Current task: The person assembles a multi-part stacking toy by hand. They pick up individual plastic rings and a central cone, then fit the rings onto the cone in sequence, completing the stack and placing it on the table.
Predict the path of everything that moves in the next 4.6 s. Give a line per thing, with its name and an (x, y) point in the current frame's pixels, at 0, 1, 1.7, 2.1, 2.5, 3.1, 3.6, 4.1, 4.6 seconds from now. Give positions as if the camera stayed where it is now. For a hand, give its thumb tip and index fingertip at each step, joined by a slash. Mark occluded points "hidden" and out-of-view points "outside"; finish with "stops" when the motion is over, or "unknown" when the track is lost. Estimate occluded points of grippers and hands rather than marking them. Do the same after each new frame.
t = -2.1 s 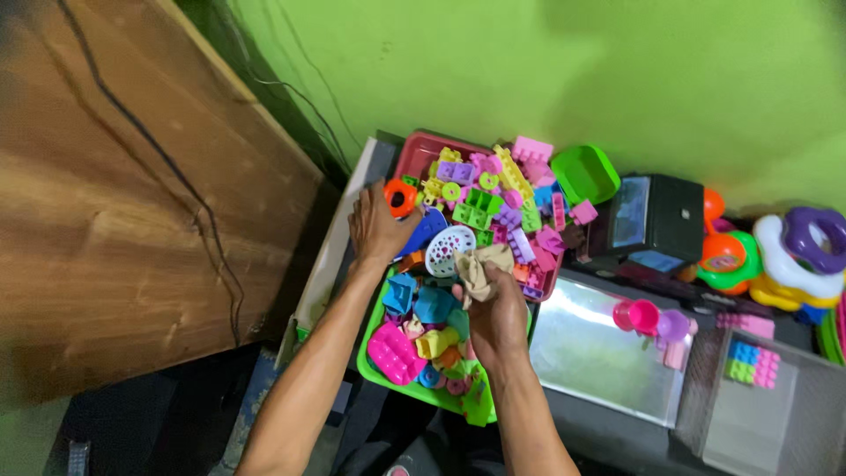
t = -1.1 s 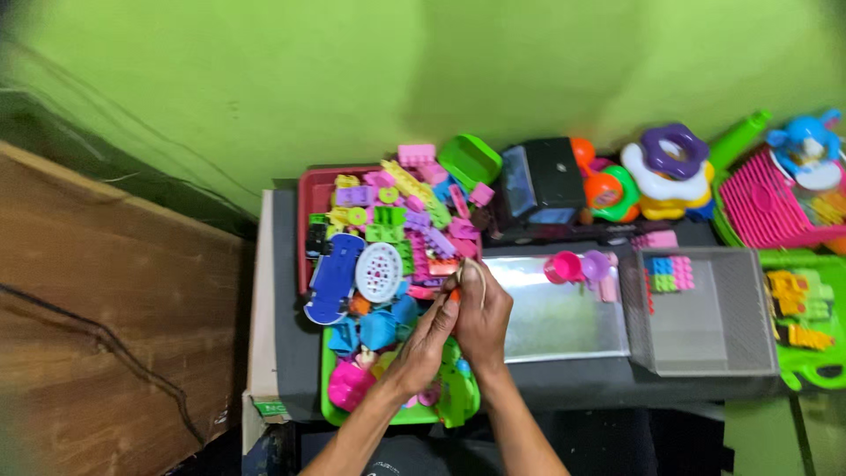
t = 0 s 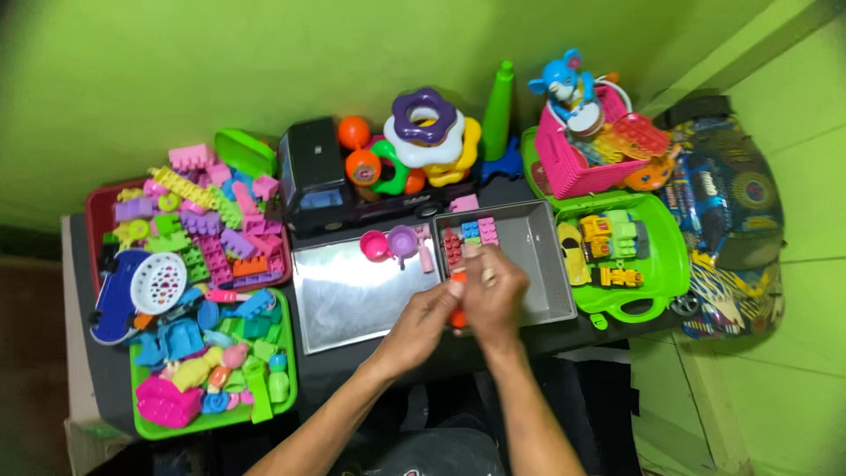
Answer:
small orange flower ring: (457, 300) (392, 253) (351, 263) (288, 267) (300, 289) (405, 286) (428, 260) (396, 265) (382, 279)
beige cloth: (486, 275) (426, 238) (391, 248) (322, 287) (340, 295) (427, 251) (449, 234) (484, 279) (484, 279)
green cone with blue base: (497, 122) (497, 122) (497, 122) (497, 122) (497, 122) (497, 122) (497, 122) (497, 122) (489, 137)
left hand: (455, 289)/(473, 297) (394, 261)/(382, 242) (347, 277)/(352, 251) (265, 284)/(277, 254) (293, 311)/(304, 270) (403, 310)/(404, 272) (431, 280)/(426, 247) (397, 270)/(390, 257) (385, 283)/(378, 273)
right hand: (469, 251)/(464, 264) (412, 234)/(408, 235) (361, 235)/(368, 234) (283, 297)/(289, 282) (336, 270)/(321, 272) (422, 237)/(415, 246) (442, 221)/(438, 229) (492, 227)/(500, 221) (475, 161)/(495, 142)

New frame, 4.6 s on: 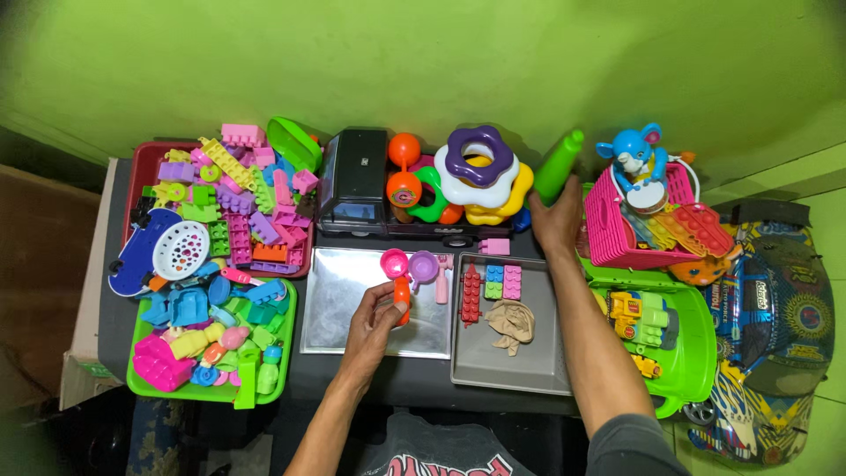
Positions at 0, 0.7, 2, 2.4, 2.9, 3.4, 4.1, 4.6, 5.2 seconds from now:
small orange flower ring: (402, 297) (421, 298) (337, 282) stops
green cone with blue base: (555, 172) (581, 165) (363, 303) (373, 307) stops
purple flower ring: (478, 155) (478, 155) (478, 155) (478, 155) (465, 145) (558, 205) (465, 318) stops
orange wheel pair on axle: (403, 169) (403, 169) (403, 169) (403, 169) (402, 159) (407, 158) (393, 188) (445, 269) (470, 271)
white flower ring: (476, 172) (476, 172) (476, 172) (476, 172) (476, 172) (476, 172) (476, 172) (472, 180) (525, 309)
large yellow flower ring: (500, 189) (500, 189) (500, 189) (500, 189) (500, 189) (500, 189) (500, 189) (483, 168) (529, 293)
left hand: (403, 305)/(400, 289) (421, 304)/(418, 286) (349, 293)/(331, 259) (341, 293)/(331, 257) (396, 215)/(393, 166) (409, 199)/(409, 164) (399, 248)/(387, 205) (452, 328)/(444, 285) (479, 318)/(468, 283)
right hand: (533, 193)/(561, 178) (546, 177)/(599, 163) (353, 320)/(376, 294) (403, 321)/(405, 272) (474, 181)/(483, 155) (549, 235)/(566, 221) (491, 255)/(521, 215) (494, 219)/(490, 176) (533, 348)/(531, 305)

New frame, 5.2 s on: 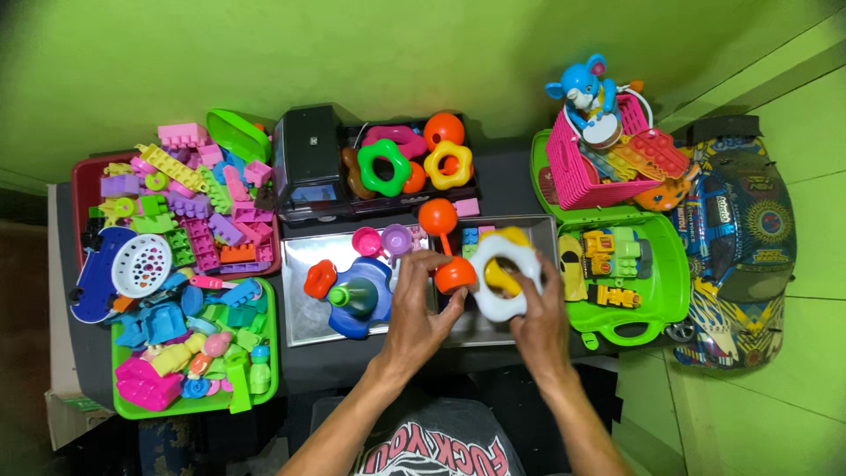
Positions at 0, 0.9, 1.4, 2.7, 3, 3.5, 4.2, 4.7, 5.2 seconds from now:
green cone with blue base: (353, 295) (353, 295) (353, 295) (353, 295) (353, 295) (353, 295) (356, 299) (301, 272) (289, 260)
orange wheel pair on axle: (447, 246) (414, 252) (414, 228) (406, 261) (413, 256) (527, 257) stops
orange wheel pair on axle: (430, 172) (430, 172) (430, 172) (454, 252) (462, 255) (552, 280) (583, 274) (423, 267) (382, 262)
white flower ring: (505, 278) (486, 261) stops
large yellow flower ring: (508, 260) (517, 285) stops
small yellow flower ring: (448, 165) (447, 165) (465, 262) hidden hidden (472, 269) stops
left hand: (461, 292)/(445, 260) (437, 283)/(415, 258) (430, 264)/(410, 238) (432, 311)/(406, 267) (432, 313)/(427, 260) (383, 310)/(365, 286) (375, 306)/(346, 280) (268, 257)/(305, 244) (247, 248)/(285, 234)
right hand: (520, 310)/(513, 270) (464, 201)/(463, 174) (466, 284)/(468, 253) (433, 278)/(429, 245) (443, 286)/(433, 243) (517, 290)/(530, 263) (569, 262)/(573, 252) (403, 285)/(409, 267) (380, 292)/(385, 261)

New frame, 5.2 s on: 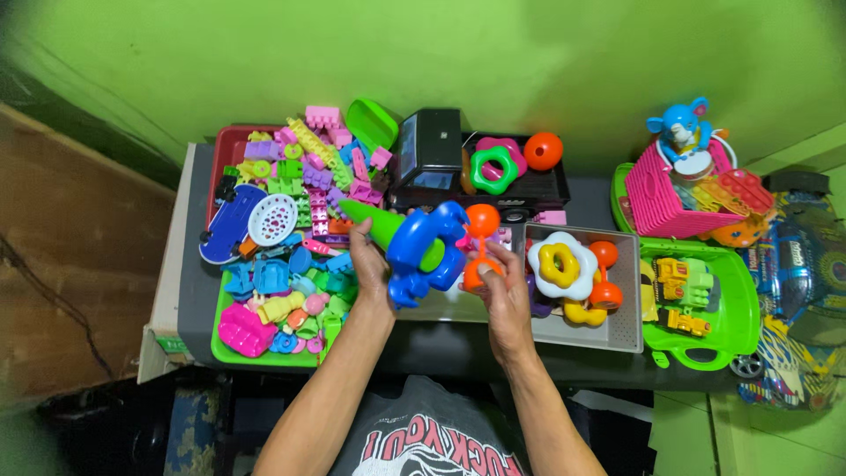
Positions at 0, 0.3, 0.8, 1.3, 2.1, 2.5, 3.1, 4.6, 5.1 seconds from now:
green cone with blue base: (394, 234) (414, 207) (430, 218) (483, 275) (433, 207) (439, 226) (417, 228) (472, 226) (454, 201)
orange wheel pair on axle: (481, 247) (488, 235) (503, 225) (534, 230) (514, 245) (508, 254) (489, 238) (507, 285) (460, 298)
left hand: (365, 215)/(395, 211) (390, 186)/(409, 176) (427, 232)/(425, 196) (480, 310)/(493, 280) (454, 209)/(437, 185) (437, 223)/(441, 216) (417, 223)/(415, 216) (463, 218)/(486, 211) (443, 192)/(458, 172)
right hand: (486, 268)/(487, 245) (494, 258)/(488, 232) (506, 255)/(505, 221) (527, 242)/(535, 219) (520, 264)/(527, 243) (540, 260)/(570, 213) (509, 265)/(543, 215) (612, 293)/(625, 279) (594, 283)/(609, 277)

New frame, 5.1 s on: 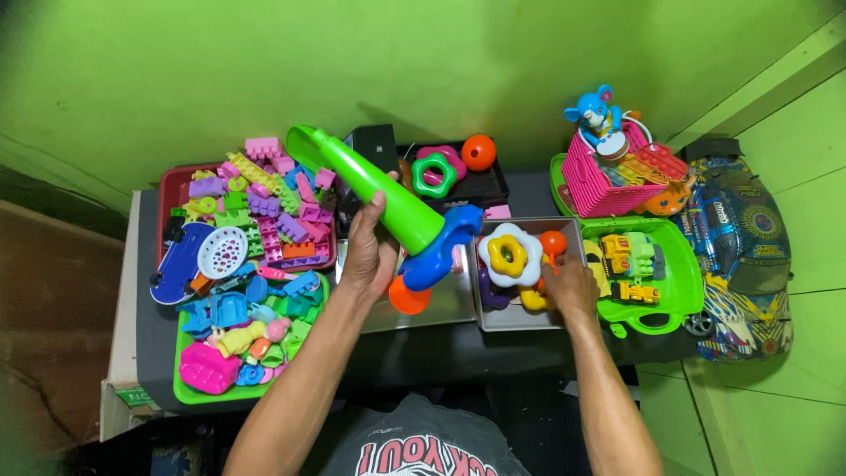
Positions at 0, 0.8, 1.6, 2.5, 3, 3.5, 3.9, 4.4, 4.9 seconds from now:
green cone with blue base: (390, 206) (462, 243) (418, 228) (370, 222) (380, 229) (425, 249) (420, 232) (396, 256) (382, 217)
orange wheel pair on axle: (553, 259) (512, 223) (483, 215) (445, 219) (425, 223) (379, 261) (404, 255) (355, 282) (469, 200)
orange wheel pair on axle: (410, 294) (458, 201) (423, 166) (400, 184) (460, 221) (477, 243) (467, 216) (437, 240) (436, 239)
left hand: (374, 197)/(390, 180) (469, 265)/(462, 229) (441, 237)/(413, 208) (360, 222)/(355, 204) (357, 224)/(379, 212) (404, 253)/(423, 229) (365, 233)/(383, 213) (385, 245)/(406, 230) (372, 229)/(346, 199)
right hand: (542, 268)/(555, 261) (522, 229)/(516, 219) (486, 227)/(491, 205) (459, 240)/(483, 187) (467, 223)/(469, 192) (487, 236)/(463, 213) (495, 228)/(473, 214) (488, 253)/(459, 235) (474, 250)/(441, 232)

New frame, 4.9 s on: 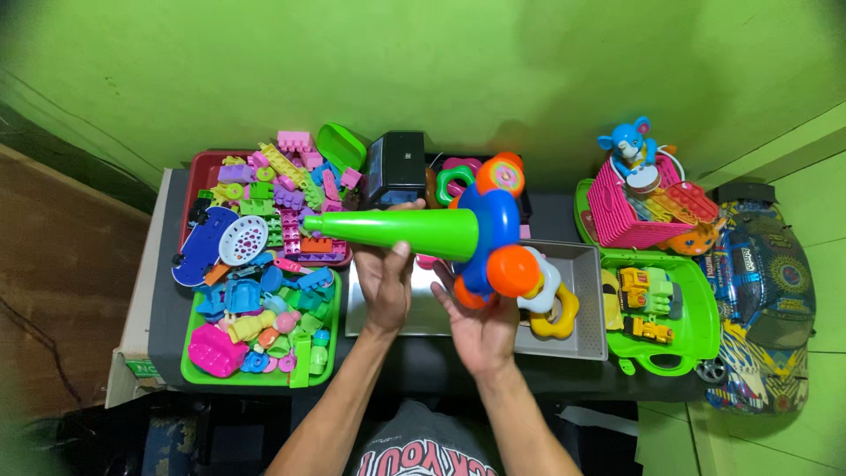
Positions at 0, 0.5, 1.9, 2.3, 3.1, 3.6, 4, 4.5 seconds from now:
green cone with blue base: (416, 231) (427, 225) (369, 232) (399, 225) (454, 228) (457, 218) (465, 204) (479, 205)
orange wheel pair on axle: (508, 225) (478, 230) (421, 185) (457, 185) (389, 236) (395, 232) hidden hidden
orange wheel pair on axle: (467, 258) (509, 260) (437, 266) (461, 267) (469, 257) (483, 264) (516, 246) (546, 247)
white flower ring: (539, 282) (539, 282) (539, 282) (540, 283) (569, 209) (461, 228) (476, 221) (522, 230)
small yellow flower ring: (536, 277) (536, 277) (536, 277) (544, 273) (568, 280) (585, 285) stops
left hand: (406, 243)/(383, 209) (401, 226)/(415, 224) (362, 232)/(379, 224) (392, 229)/(393, 222) (462, 248)/(446, 210) (453, 251)/(440, 214) (467, 256)/(453, 198) (512, 261)/(478, 197)
right hand: (503, 273)/(470, 249) (502, 229)/(510, 190) (526, 305)/(543, 282) (533, 319)/(545, 301) (623, 217)/(585, 210) (532, 230)/(520, 221) (513, 249)/(498, 241) (540, 247)/(529, 226)

